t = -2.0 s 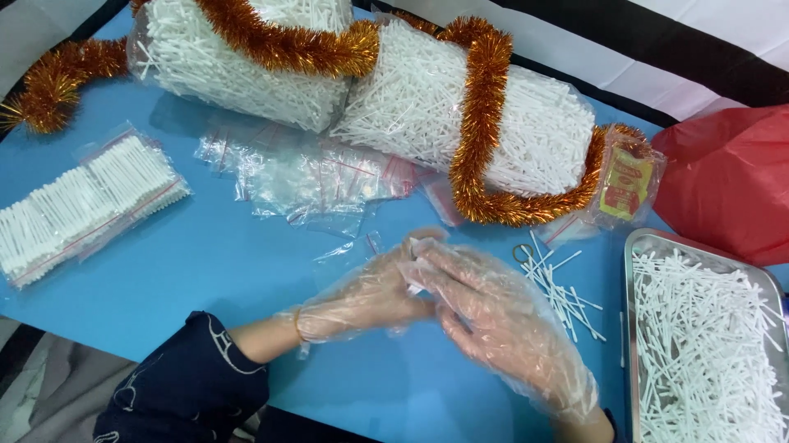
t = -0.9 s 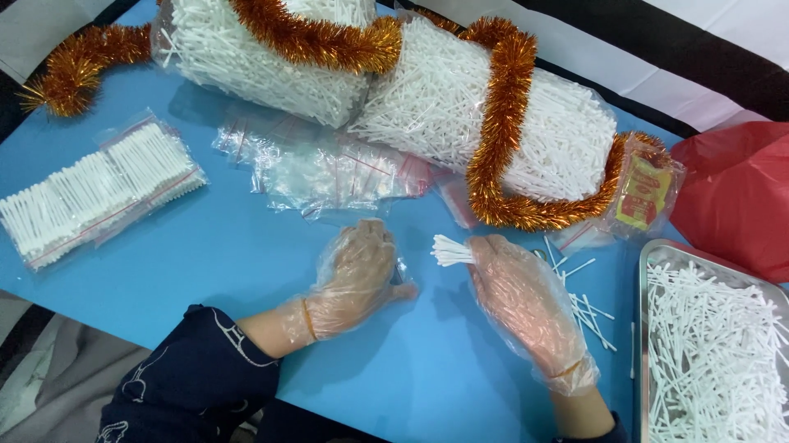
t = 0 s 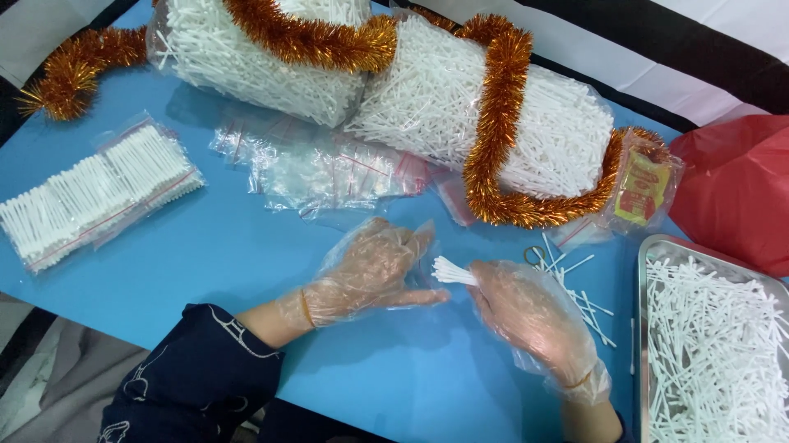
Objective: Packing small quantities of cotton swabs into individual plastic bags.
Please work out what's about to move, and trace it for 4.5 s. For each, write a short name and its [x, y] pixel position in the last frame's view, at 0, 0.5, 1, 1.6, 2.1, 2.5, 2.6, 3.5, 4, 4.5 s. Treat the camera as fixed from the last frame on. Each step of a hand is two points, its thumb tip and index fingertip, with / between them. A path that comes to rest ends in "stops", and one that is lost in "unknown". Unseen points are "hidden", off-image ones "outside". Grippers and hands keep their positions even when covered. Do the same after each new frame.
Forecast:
bunch of white cotton swabs: [459, 273] [447, 277] [449, 280] [454, 298] [449, 305] [451, 303] [452, 302] [470, 284] [453, 261] [439, 272]
small clear zip bag: [420, 268] [430, 275] [431, 275] [443, 291] [440, 297] [447, 298] [447, 297] [463, 278] [455, 260] [443, 268]
left hand: [446, 302]/[426, 236] [441, 308]/[431, 254] [430, 287]/[441, 232] [432, 303]/[456, 268] [425, 316]/[452, 277] [430, 307]/[454, 289] [431, 310]/[462, 287] [449, 273]/[454, 273] [448, 245]/[446, 249] [441, 237]/[438, 247]
right hand: [473, 280]/[475, 286] [466, 288]/[470, 298] [462, 296]/[465, 285] [449, 319]/[433, 296] [448, 327]/[426, 302] [441, 319]/[427, 312] [441, 313]/[423, 302] [455, 289]/[457, 271] [465, 258]/[460, 230] [460, 274]/[457, 254]

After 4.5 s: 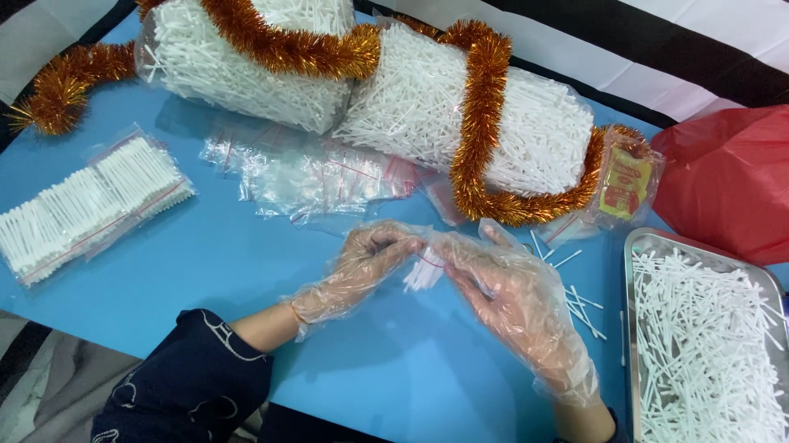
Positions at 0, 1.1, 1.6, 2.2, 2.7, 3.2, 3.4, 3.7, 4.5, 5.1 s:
left hand: [426, 236]/[424, 246] [430, 262]/[432, 276] [438, 266]/[439, 256] [449, 274]/[440, 271] [446, 286]/[420, 277] [447, 303]/[434, 281] [439, 273]/[423, 273] [439, 264]/[415, 289] [436, 261]/[420, 273] [433, 274]/[419, 274]
right hand: [445, 271]/[441, 252] [449, 255]/[449, 242] [452, 248]/[448, 244] [449, 243]/[447, 242] [441, 253]/[439, 248] [448, 256]/[451, 252] [445, 250]/[444, 243] [439, 251]/[438, 246] [436, 258]/[432, 244] [432, 266]/[432, 253]

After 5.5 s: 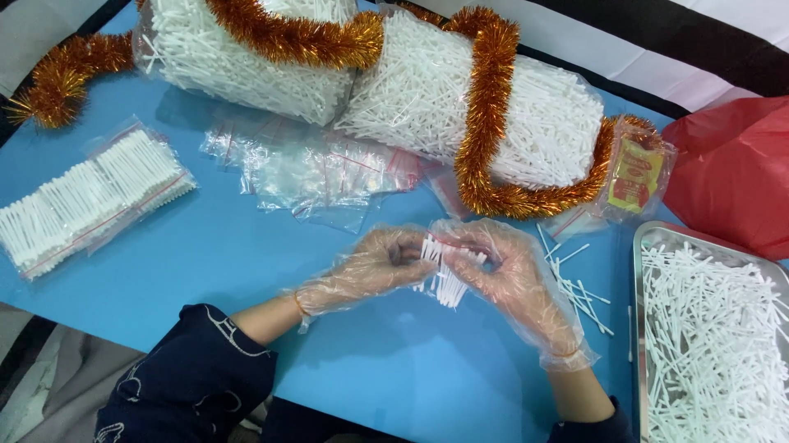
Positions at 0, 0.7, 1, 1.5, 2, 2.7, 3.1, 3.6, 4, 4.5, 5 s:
bunch of white cotton swabs: [449, 271] [444, 272] [434, 272] [439, 265] [441, 268] [433, 272] [433, 277] [431, 281] [426, 294] [412, 279] [410, 272]
small clear zip bag: [446, 266] [442, 267] [435, 267] [439, 260] [441, 264] [434, 267] [434, 271] [433, 275] [427, 288] [415, 274] [411, 265]
left hand: [442, 269]/[444, 255] [435, 263]/[427, 265] [459, 274]/[441, 283] [438, 251]/[412, 273] [443, 266]/[439, 261] [446, 276]/[423, 285] [431, 241]/[419, 259] [428, 241]/[411, 258] [439, 253]/[425, 274] [420, 229]/[406, 261] [431, 272]/[423, 265]
right hand: [440, 256]/[440, 243] [436, 257]/[440, 242] [426, 263]/[425, 243] [442, 255]/[434, 243] [453, 258]/[448, 240] [453, 255]/[446, 249] [455, 249]/[458, 240] [460, 254]/[472, 234] [432, 257]/[439, 234] [441, 250]/[445, 234] [416, 261]/[421, 252]

